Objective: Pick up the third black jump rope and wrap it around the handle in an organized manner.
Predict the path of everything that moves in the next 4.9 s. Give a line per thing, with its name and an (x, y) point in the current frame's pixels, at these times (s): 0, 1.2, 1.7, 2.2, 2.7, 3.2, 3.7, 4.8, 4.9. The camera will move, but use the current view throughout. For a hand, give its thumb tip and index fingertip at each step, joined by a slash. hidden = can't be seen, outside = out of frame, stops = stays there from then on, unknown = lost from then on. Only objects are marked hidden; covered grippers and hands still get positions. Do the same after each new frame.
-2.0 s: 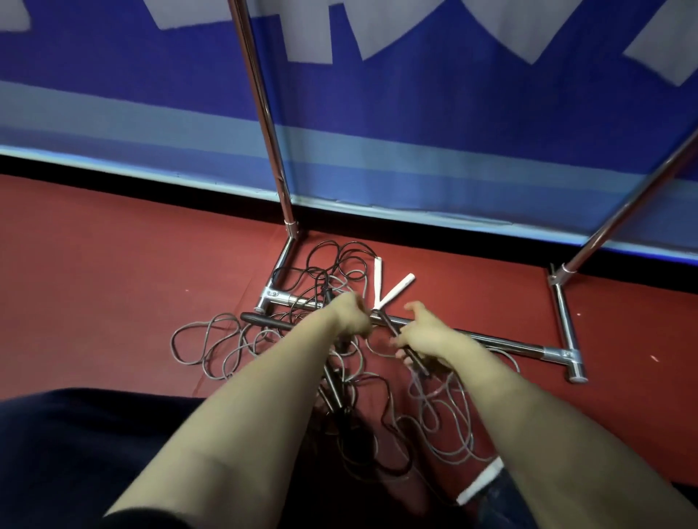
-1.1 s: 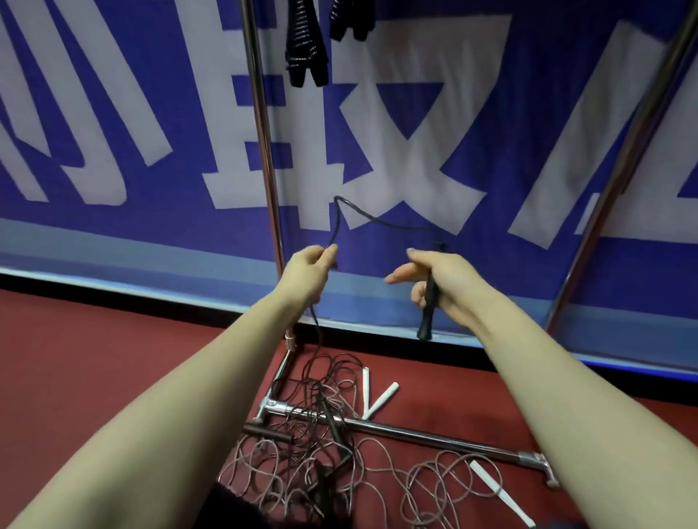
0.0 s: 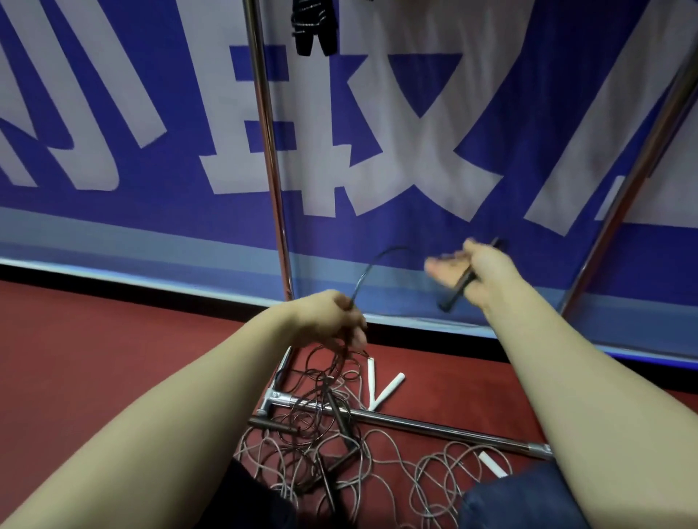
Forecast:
black jump rope: (453, 278) (457, 324) (415, 283) (462, 227) (464, 301) (426, 284) (477, 265) (430, 295) (436, 287)
left hand: (359, 314)/(361, 326) (316, 296)/(316, 292) (354, 251)/(364, 240) (344, 395)/(345, 397) (334, 237)/(334, 244) (407, 280)/(394, 264) (349, 402)/(332, 401) (390, 335)/(408, 327) (390, 355)/(395, 357)
right hand: (459, 247)/(448, 252) (448, 293)/(445, 304) (382, 260)/(383, 280) (516, 130)/(500, 138) (444, 259)/(440, 276) (400, 214)/(387, 227) (501, 175)/(479, 186) (405, 217)/(404, 233) (431, 188)/(427, 203)

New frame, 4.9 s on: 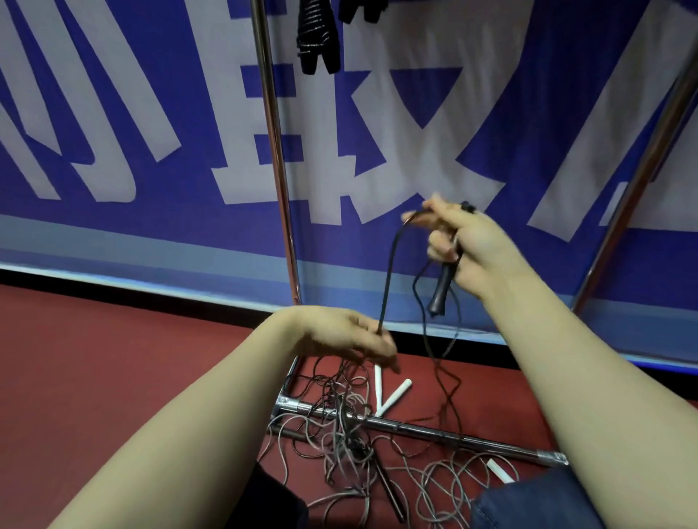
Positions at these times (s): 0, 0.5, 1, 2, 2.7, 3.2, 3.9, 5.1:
black jump rope: (436, 292) (434, 347) (411, 327) (440, 287) (394, 359) (413, 294) (394, 289) (406, 292)
left hand: (393, 358)/(398, 360) (380, 263)/(384, 278) (353, 237)/(358, 255) (398, 340)/(402, 355) (328, 217)/(338, 228) (399, 290)/(401, 315) (407, 303)/(397, 305) (382, 244)/(369, 280)
right hand: (430, 197)/(426, 211) (429, 344)/(399, 338) (373, 295)/(373, 320) (459, 193)/(435, 215) (361, 339)/(350, 352) (427, 227)/(414, 247) (425, 229)/(412, 293) (415, 303)/(426, 298)

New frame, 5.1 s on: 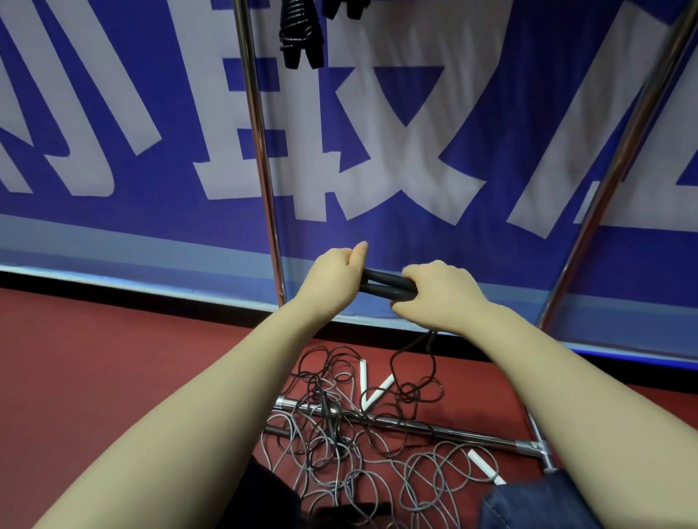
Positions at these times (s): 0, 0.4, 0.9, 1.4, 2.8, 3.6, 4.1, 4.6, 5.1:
black jump rope: (388, 287) (386, 284) (432, 240) (459, 251) (388, 289) (392, 293) (396, 294) (399, 300) (426, 271)
left hand: (364, 239)/(351, 274) (375, 239)/(372, 272) (421, 300)/(439, 330) (390, 292)/(370, 312) (365, 249)/(357, 277) (400, 255)/(394, 303) (384, 299)/(355, 313) (389, 288)/(363, 299) (394, 286)/(395, 305)
right hand: (397, 297)/(407, 293) (381, 287)/(397, 290) (392, 204)/(431, 224) (427, 235)/(455, 240) (378, 296)/(398, 302) (408, 302)/(414, 305) (412, 300)/(415, 305) (416, 309)/(420, 308) (437, 287)/(444, 289)

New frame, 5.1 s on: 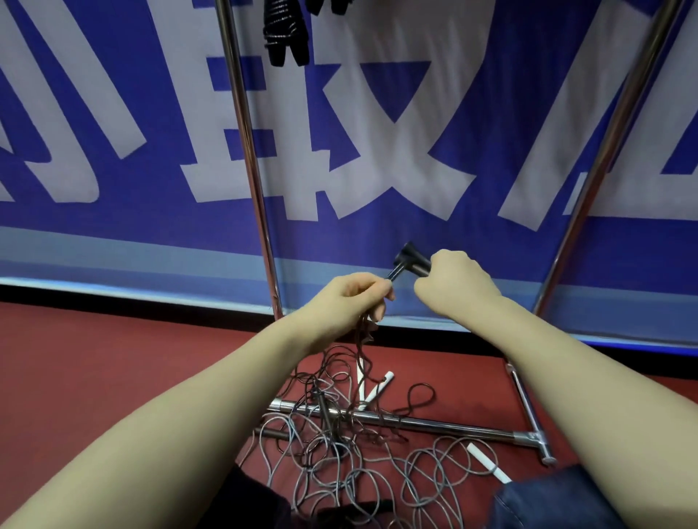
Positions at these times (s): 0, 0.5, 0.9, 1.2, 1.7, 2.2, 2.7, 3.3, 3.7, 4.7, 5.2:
black jump rope: (420, 267) (371, 333) (378, 362) (409, 298) (372, 321) (396, 323) (387, 289) (390, 357) (415, 336) (447, 259) (414, 262)
left hand: (388, 283)/(390, 302) (361, 324)/(375, 312) (347, 305)/(354, 306) (407, 315)/(383, 333) (361, 326)/(355, 320) (388, 323)/(362, 325) (367, 315)/(359, 326) (358, 338)/(369, 344) (387, 339)/(390, 333) (392, 291)/(384, 278) (402, 302)/(386, 246)
right hand: (431, 283)/(438, 284) (375, 342)/(385, 345) (394, 364)/(394, 359) (411, 310)/(422, 311) (379, 339)/(393, 336) (410, 329)/(410, 325) (394, 306)/(398, 310) (415, 363)/(414, 369) (436, 344)/(433, 334) (415, 234)/(435, 266) (372, 257)/(399, 282)

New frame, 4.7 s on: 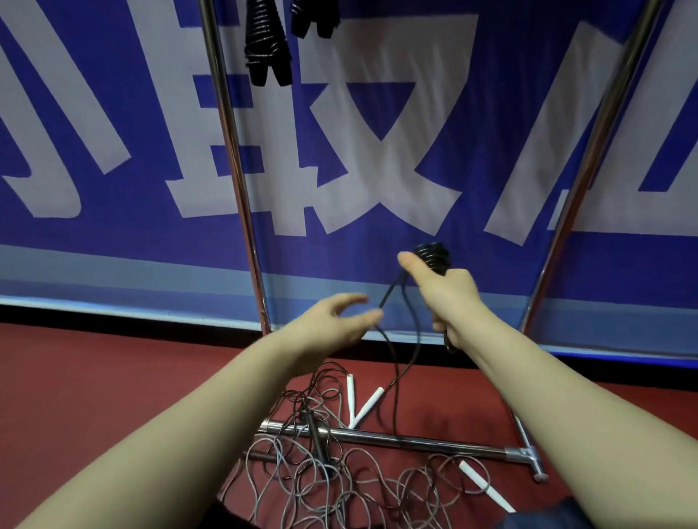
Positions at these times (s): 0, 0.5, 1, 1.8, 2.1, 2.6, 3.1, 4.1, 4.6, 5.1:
black jump rope: (434, 278) (401, 282) (467, 253) (387, 243) (412, 229) (397, 268) (395, 286) (391, 320) (397, 304) (376, 297)
left hand: (380, 310)/(372, 296) (390, 323)/(373, 264) (393, 343)/(378, 351) (352, 467)/(358, 458) (289, 356)/(256, 350) (319, 264)/(337, 283) (360, 254)/(362, 274) (388, 324)/(362, 344) (378, 312)/(384, 321) (373, 278)/(368, 287)
right hand: (402, 253)/(422, 285) (358, 277)/(385, 303) (443, 214)/(452, 251) (362, 201)/(384, 243) (382, 189)/(406, 234) (353, 260)/(399, 279) (366, 231)/(388, 282) (392, 336)/(399, 335) (387, 343)/(394, 320) (340, 347)/(360, 348)

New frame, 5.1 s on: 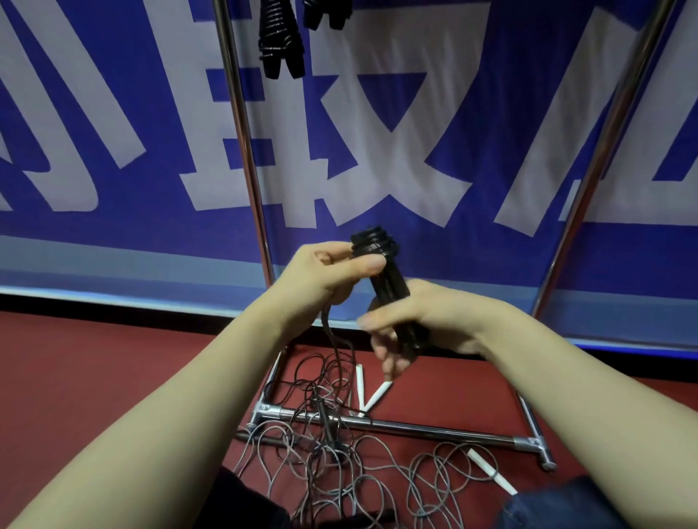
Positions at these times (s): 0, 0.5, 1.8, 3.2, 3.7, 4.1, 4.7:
black jump rope: (389, 284) (371, 256) (372, 217) (380, 220) (362, 224) (382, 207) (386, 202)
left hand: (387, 265)/(382, 274) (376, 237)/(363, 276) (359, 207)/(398, 205) (379, 216)/(381, 221) (375, 212)/(342, 232) (361, 220)/(368, 210) (367, 199)/(362, 223)
right hand: (354, 332)/(374, 333) (382, 262)/(394, 262) unknown

